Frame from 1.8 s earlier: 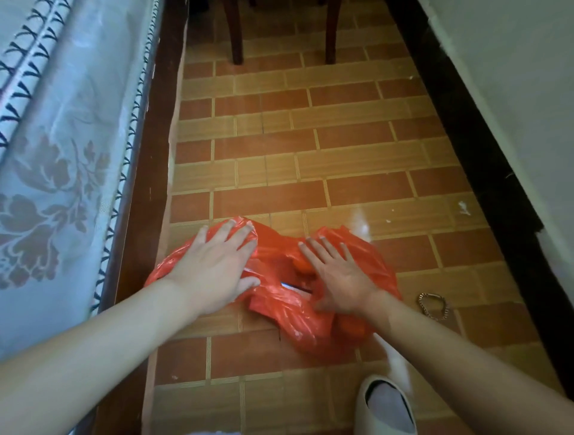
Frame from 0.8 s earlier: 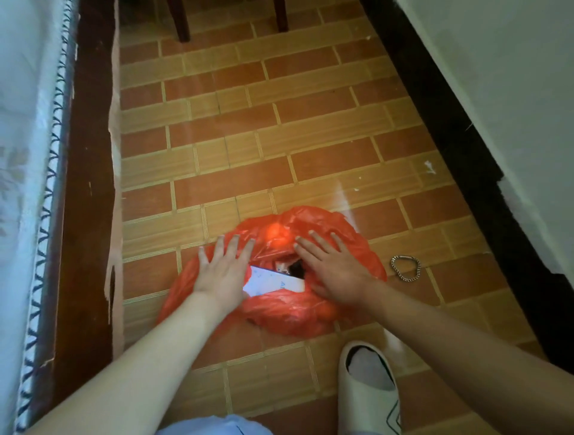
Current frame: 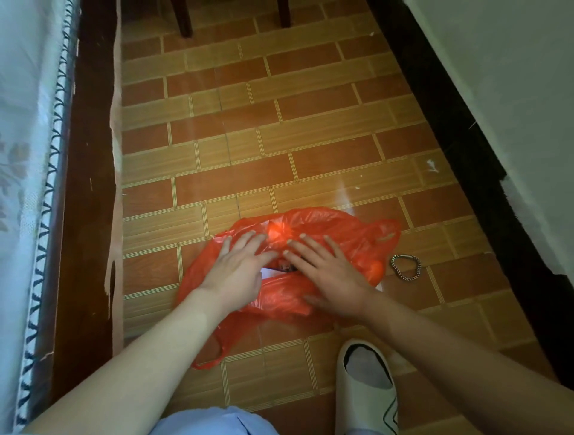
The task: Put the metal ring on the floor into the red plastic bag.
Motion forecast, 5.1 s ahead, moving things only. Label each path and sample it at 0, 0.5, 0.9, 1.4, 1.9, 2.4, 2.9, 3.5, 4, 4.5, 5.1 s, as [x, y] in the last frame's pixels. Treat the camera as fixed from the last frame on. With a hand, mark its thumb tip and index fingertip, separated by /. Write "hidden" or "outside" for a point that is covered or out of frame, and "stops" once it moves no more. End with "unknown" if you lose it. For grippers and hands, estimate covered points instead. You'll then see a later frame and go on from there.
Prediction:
red plastic bag: [287, 267] [291, 268] [294, 270] [290, 271] [292, 269] [300, 269] [295, 271] [290, 270] [280, 271] [262, 277] [281, 274]
metal beaded ring: [405, 266] [405, 266] [405, 266] [405, 266] [405, 266] [405, 266] [397, 276] [360, 256] [285, 261] [264, 259] [267, 258]
left hand: [257, 269]/[277, 246] [273, 249]/[270, 222] [272, 254]/[265, 224] [260, 276]/[253, 234] [303, 258]/[297, 222] [338, 263]/[335, 226] [330, 263]/[328, 231] [297, 259]/[293, 230] [236, 272]/[231, 242] [214, 281]/[206, 248] [236, 301]/[226, 254]
right hand: [304, 294]/[288, 247] [312, 352]/[295, 310] [307, 333]/[289, 300] [322, 251]/[320, 220] [350, 254]/[351, 224] [407, 288]/[407, 256] [405, 281]/[400, 274] [362, 260]/[359, 247] [296, 261]/[294, 251] [283, 260]/[283, 254] [330, 241]/[331, 220]

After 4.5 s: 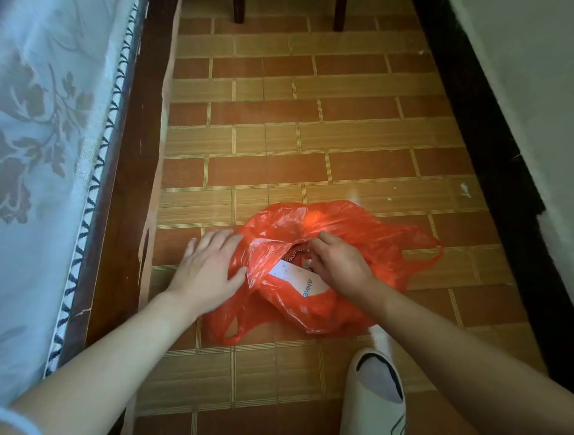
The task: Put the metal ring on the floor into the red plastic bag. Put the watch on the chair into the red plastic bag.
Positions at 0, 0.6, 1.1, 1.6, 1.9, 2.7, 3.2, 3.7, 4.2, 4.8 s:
red plastic bag: [305, 269] [317, 269] [311, 271] [332, 276] [402, 307] hidden hidden hidden hidden hidden
left hand: [246, 266]/[241, 232] [261, 291]/[258, 242] [224, 284]/[227, 260] [233, 306]/[230, 295] [129, 333]/[144, 341] unknown
right hand: [313, 257]/[313, 251] [364, 246]/[366, 225] [381, 253]/[377, 238] [427, 258]/[423, 246] outside unknown

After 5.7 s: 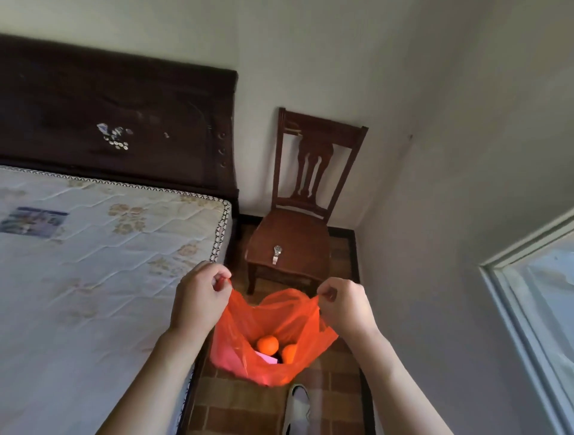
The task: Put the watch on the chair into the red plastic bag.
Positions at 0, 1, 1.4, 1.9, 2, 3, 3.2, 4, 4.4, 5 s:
red plastic bag: [272, 338] [259, 294] [258, 302] [263, 303] [262, 303] [254, 315] stops
left hand: [222, 285]/[229, 278] [218, 274]/[225, 272] [224, 286]/[230, 284] [234, 289]/[239, 288] [236, 288]/[240, 287] [251, 300]/[252, 286] [256, 312]/[258, 294] [251, 319]/[257, 305] [239, 315]/[256, 306] [255, 322]/[261, 316]
right hand: [329, 300]/[318, 296] [295, 283]/[290, 279] [291, 298]/[286, 295] [288, 305]/[283, 301] [287, 303]/[283, 300] [259, 300]/[260, 284] [261, 308]/[263, 289] [258, 325]/[264, 301] [258, 333]/[263, 307] [260, 316]/[262, 306]

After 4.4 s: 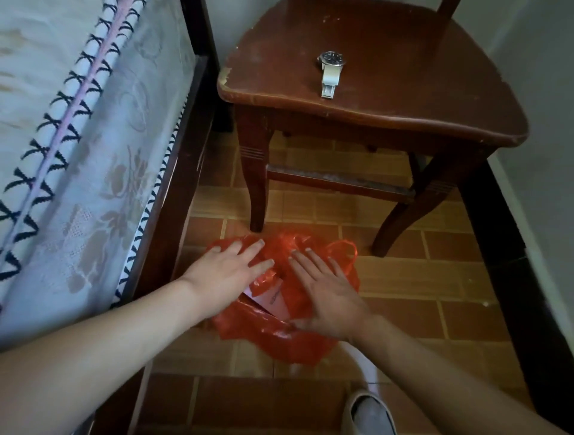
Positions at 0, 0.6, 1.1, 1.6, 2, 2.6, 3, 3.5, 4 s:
red plastic bag: [283, 296] [290, 301] [275, 302] [294, 304] [288, 296] [294, 288] [289, 297] [282, 303] [284, 305]
left hand: [229, 278]/[276, 250] [276, 296]/[291, 277] [208, 267]/[214, 266] [263, 306]/[272, 275] [218, 303]/[244, 268] [218, 284]/[256, 247] [218, 286]/[254, 255] [223, 292]/[259, 258] [223, 292]/[261, 258]
right hand: [288, 322]/[293, 252] [290, 278]/[292, 250] [319, 332]/[301, 275] [303, 309]/[288, 271] [307, 283]/[297, 249] [287, 336]/[273, 295] [285, 392]/[267, 354] [290, 389]/[274, 352] [314, 332]/[307, 300]

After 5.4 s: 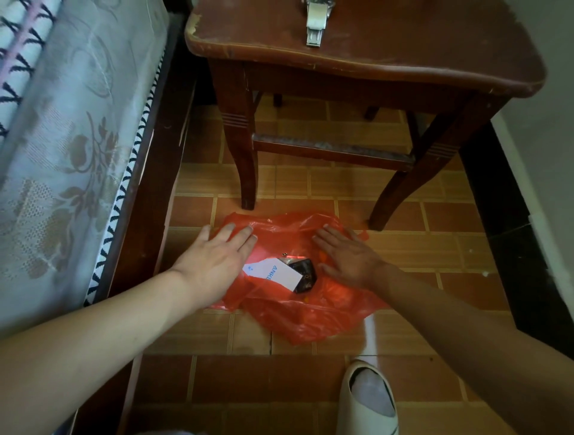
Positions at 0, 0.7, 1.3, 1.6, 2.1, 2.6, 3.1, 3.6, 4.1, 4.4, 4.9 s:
silver wristwatch: [317, 15] [317, 15] [313, 10] [324, 29] [323, 195] [304, 265] [296, 263] [289, 251] [283, 239] [289, 247] [291, 249]
left hand: [217, 266]/[256, 227] [253, 223]/[258, 184] [259, 223]/[262, 181] [259, 265]/[270, 221] [221, 267]/[255, 237] [223, 245]/[261, 236] [219, 237]/[231, 241] [216, 241]/[252, 230] [217, 236]/[237, 234] [216, 239]/[236, 238] [216, 241]/[240, 239]
right hand: [319, 262]/[316, 232] [315, 160]/[301, 128] [295, 68]/[300, 25] [337, 70]/[326, 48] [339, 192]/[336, 192] [320, 259]/[317, 262] [307, 269]/[300, 263] [312, 254]/[304, 250] [300, 253]/[289, 243] [308, 280]/[299, 268] [304, 294]/[297, 278]

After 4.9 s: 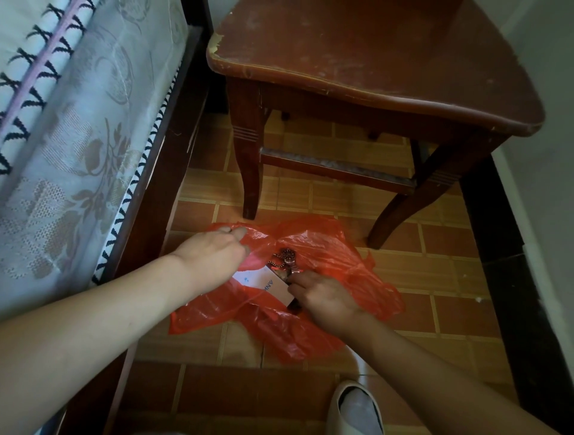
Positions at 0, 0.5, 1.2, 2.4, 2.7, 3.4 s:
left hand: [217, 250]/[240, 249] [220, 248]/[245, 241] [208, 254]/[217, 249] unknown
right hand: [299, 308]/[294, 291] [351, 287]/[353, 260] [341, 277]/[343, 275] outside unknown

